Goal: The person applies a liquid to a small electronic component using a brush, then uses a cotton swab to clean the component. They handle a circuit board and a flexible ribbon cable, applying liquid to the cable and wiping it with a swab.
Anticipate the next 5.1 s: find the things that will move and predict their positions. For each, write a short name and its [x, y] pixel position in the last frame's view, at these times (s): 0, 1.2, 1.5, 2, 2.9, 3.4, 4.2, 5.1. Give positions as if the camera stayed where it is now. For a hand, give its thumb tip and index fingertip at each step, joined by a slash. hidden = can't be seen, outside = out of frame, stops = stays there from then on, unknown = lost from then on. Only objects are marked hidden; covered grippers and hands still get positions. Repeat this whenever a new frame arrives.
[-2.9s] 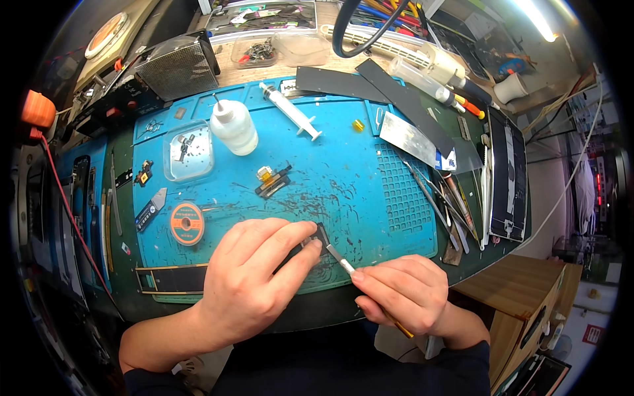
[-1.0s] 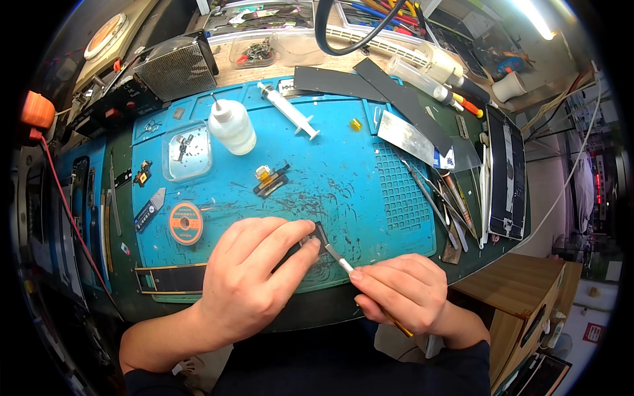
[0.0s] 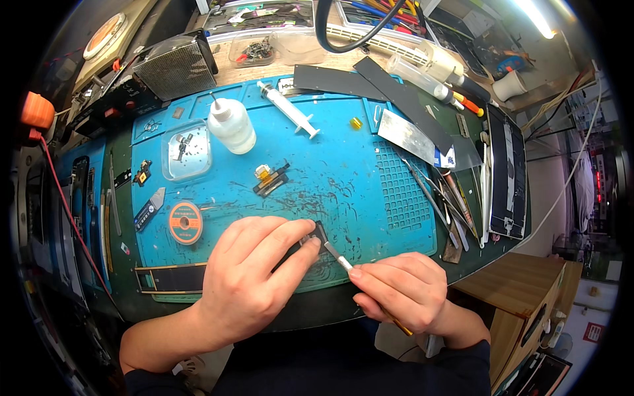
craft knife with orange handle: [369, 287] [370, 290] [369, 289] [376, 288] [431, 272] [451, 234] stops
translucent squeeze bottle with needle tip: [233, 128] [233, 128] [233, 128] [233, 128] [233, 128] [233, 128] [233, 128] [307, 217]
cotton swab: hidden hidden hidden hidden hidden hidden [452, 193] [378, 209]
right hand: [356, 291]/[356, 273] [356, 290]/[357, 274] [356, 290]/[356, 273] [359, 290]/[360, 270] [403, 270]/[404, 252] [492, 203]/[494, 193] [455, 215]/[454, 200] [375, 214]/[358, 204]

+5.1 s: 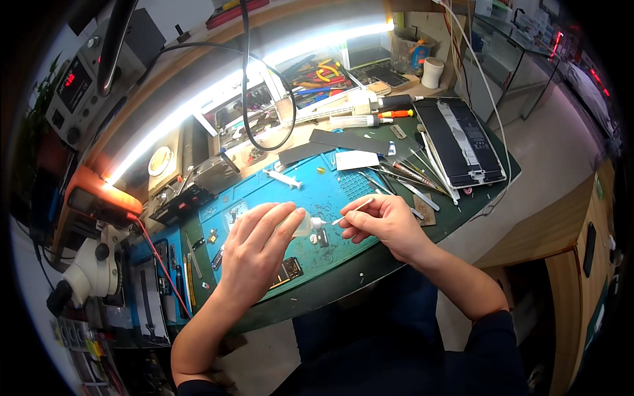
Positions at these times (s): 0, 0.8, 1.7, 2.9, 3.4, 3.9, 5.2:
translucent squeeze bottle with needle tip: [300, 223] [302, 224] [301, 225] [249, 196] [257, 196] stops
cotton swab: [352, 212] [348, 213] [347, 214] [371, 195] [346, 226] [337, 233] [334, 235]
left hand: [284, 237]/[299, 212] [283, 238]/[302, 212] [283, 239]/[299, 212] [258, 204]/[244, 177] [298, 254]/[293, 227] [324, 276]/[325, 247] [322, 277]/[325, 247]
right hand: [349, 214]/[340, 214] [344, 215]/[338, 218] [340, 215]/[335, 219] [359, 200]/[357, 196] [347, 230]/[344, 225] [346, 236]/[342, 231] [347, 239]/[340, 234]

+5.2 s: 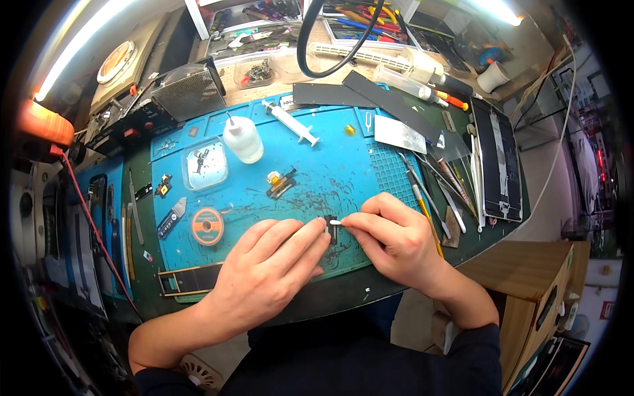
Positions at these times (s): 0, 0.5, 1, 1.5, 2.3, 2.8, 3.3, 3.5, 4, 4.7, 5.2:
cotton swab: [339, 223] [338, 227] [339, 235] [338, 241] [338, 227] [338, 226] [339, 232] [341, 232] [337, 226] stops

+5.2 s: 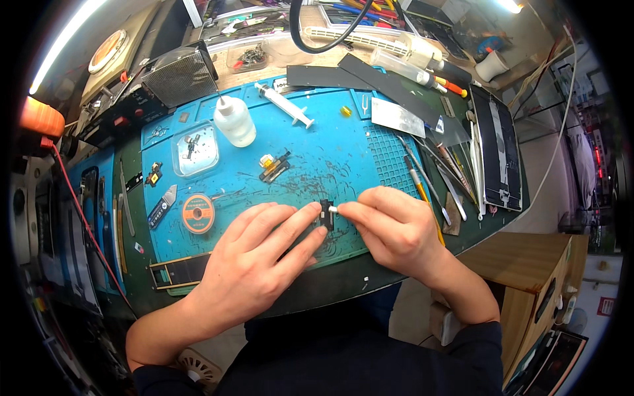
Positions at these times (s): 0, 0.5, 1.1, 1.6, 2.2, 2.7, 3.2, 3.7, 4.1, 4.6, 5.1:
cotton swab: [336, 209] [333, 210] [333, 199] [333, 198] [333, 206] [335, 217] stops

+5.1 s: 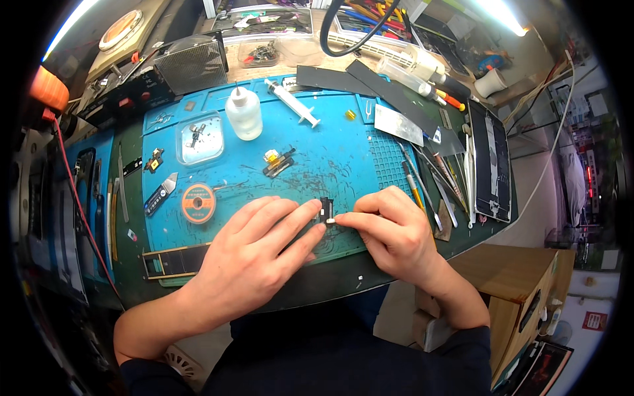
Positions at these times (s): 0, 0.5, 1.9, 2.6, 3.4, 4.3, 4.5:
cotton swab: [333, 221] [337, 217] [335, 235] [335, 197] [331, 202] [338, 218] [334, 236]
right hand: [360, 226]/[343, 215] [363, 224]/[344, 214] [365, 228]/[347, 222] [364, 213]/[347, 195] [362, 218]/[345, 196] [366, 228]/[348, 217] [364, 231]/[346, 225]

